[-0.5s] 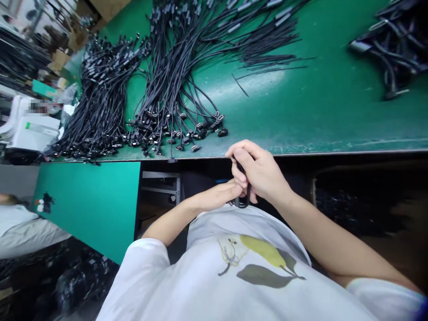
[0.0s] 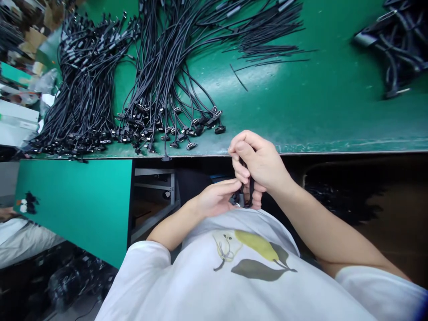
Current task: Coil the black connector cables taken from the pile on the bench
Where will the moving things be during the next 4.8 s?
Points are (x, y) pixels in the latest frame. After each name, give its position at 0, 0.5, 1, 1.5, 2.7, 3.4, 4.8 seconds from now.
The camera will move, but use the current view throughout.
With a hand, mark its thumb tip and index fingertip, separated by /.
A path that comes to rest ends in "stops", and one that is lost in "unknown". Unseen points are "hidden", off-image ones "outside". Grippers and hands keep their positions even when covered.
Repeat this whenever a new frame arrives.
black connector cable: (246, 187) (244, 186) (247, 180) (250, 173) (217, 147) (246, 149) (226, 179)
left hand: (246, 182)/(259, 191) (243, 210)/(259, 190) (253, 183)/(253, 197) (248, 174)/(250, 190) (213, 153)/(219, 167) (238, 161)/(246, 142) (200, 153)/(231, 181)
right hand: (233, 141)/(234, 150) (234, 150)/(234, 158) (249, 132)/(247, 147) (264, 141)/(258, 148) (299, 66)/(307, 68) (249, 167)/(243, 169) (234, 179)/(237, 184)

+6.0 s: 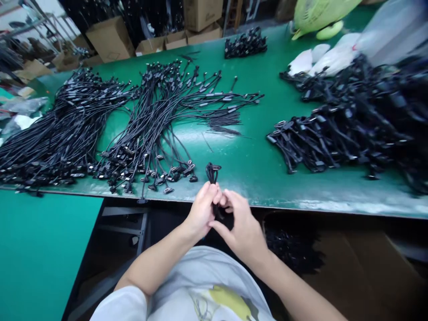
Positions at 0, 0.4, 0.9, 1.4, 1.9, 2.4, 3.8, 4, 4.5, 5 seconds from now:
black connector cable: hidden hidden hidden hidden hidden hidden (191, 199) (196, 217) (165, 190) (185, 218)
left hand: (217, 183)/(217, 193) (234, 197)/(235, 186) (210, 222)/(221, 216) (141, 188)/(144, 185) (147, 197)/(145, 185) (126, 188)/(129, 178) (172, 220)/(185, 217) (181, 243)/(194, 241) (147, 201)/(153, 175) (182, 233)/(197, 235)
right hand: (214, 218)/(224, 190) (239, 209)/(230, 192) unknown

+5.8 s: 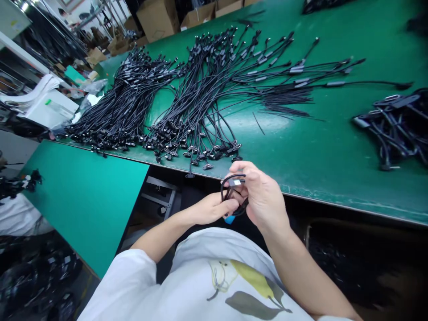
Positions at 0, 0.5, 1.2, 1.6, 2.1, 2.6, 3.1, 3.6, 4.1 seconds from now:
black connector cable: (233, 193) (233, 198) (246, 199) (257, 200) (268, 197) (253, 185) (258, 178) (238, 152) (250, 164)
thin black twist tie: (259, 124) (259, 124) (259, 124) (259, 124) (259, 124) (259, 124) (259, 124) (259, 126) (246, 168)
left hand: (240, 198)/(236, 206) (250, 220)/(248, 220) (245, 201)/(257, 218) (261, 201)/(265, 215) (269, 196)/(274, 210) (255, 184)/(248, 199) (258, 178)/(251, 190) (239, 152)/(239, 164) (247, 165)/(257, 168)
right hand: (244, 172)/(231, 178) (219, 192)/(224, 185) (248, 167)/(249, 170) (257, 165)/(254, 168) (285, 151)/(274, 159) (268, 191)/(250, 182) (267, 177)/(268, 184) (269, 135)/(273, 137) (250, 173)/(245, 171)

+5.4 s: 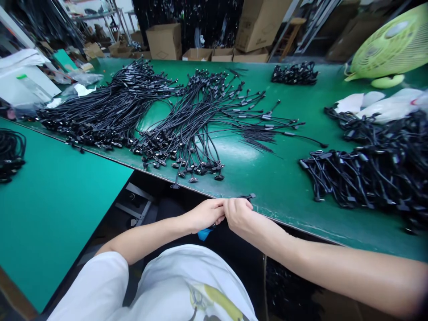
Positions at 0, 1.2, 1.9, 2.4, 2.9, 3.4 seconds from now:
black connector cable: (231, 205) (251, 195) (230, 212) (228, 192) (237, 202) (220, 178)
left hand: (233, 209)/(235, 215) (236, 182)/(248, 189) (234, 188)/(236, 211) (233, 190)/(236, 186) (243, 191)/(240, 206) (215, 169)/(224, 173)
right hand: (236, 211)/(237, 214) (246, 183)/(252, 198) (234, 198)/(240, 215) (233, 194)/(238, 211) (243, 174)/(236, 167) (227, 195)/(223, 188)

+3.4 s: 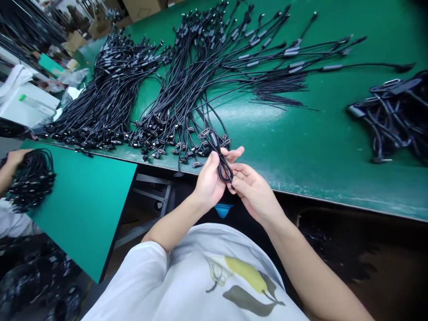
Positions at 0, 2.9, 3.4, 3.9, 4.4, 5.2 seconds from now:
black connector cable: hidden (186, 137) (148, 74) (191, 147) (193, 146) (192, 142)
left hand: (214, 150)/(225, 154) (157, 158)/(175, 146) (120, 160)/(129, 170) (151, 160)/(164, 166) (157, 164)/(173, 168) (159, 155)/(168, 148)
right hand: (229, 181)/(227, 170) (193, 114)/(191, 111) unknown

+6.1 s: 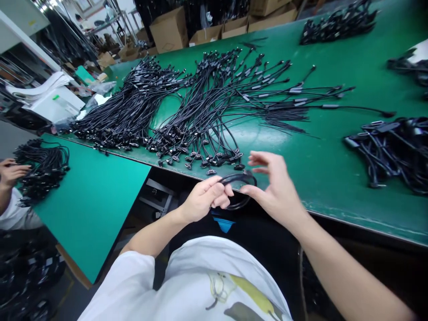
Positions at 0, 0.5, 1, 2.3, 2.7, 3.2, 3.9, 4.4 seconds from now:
black connector cable: (237, 187) (239, 194) (237, 192) (234, 193) (242, 204) (244, 204) (245, 206) (256, 210)
left hand: (225, 184)/(232, 195) (228, 194)/(234, 205) (218, 183)/(224, 189) (219, 184)/(224, 196) (229, 193)/(231, 215) (237, 202)/(236, 221) (236, 193)/(248, 219) (247, 199)/(260, 219)
right hand: (238, 181)/(243, 175) (238, 180)/(232, 172) (248, 182)/(240, 185) (252, 191)/(242, 191) (248, 196)/(233, 191) (230, 197)/(226, 194) (246, 184)/(240, 201) (260, 177)/(260, 203)

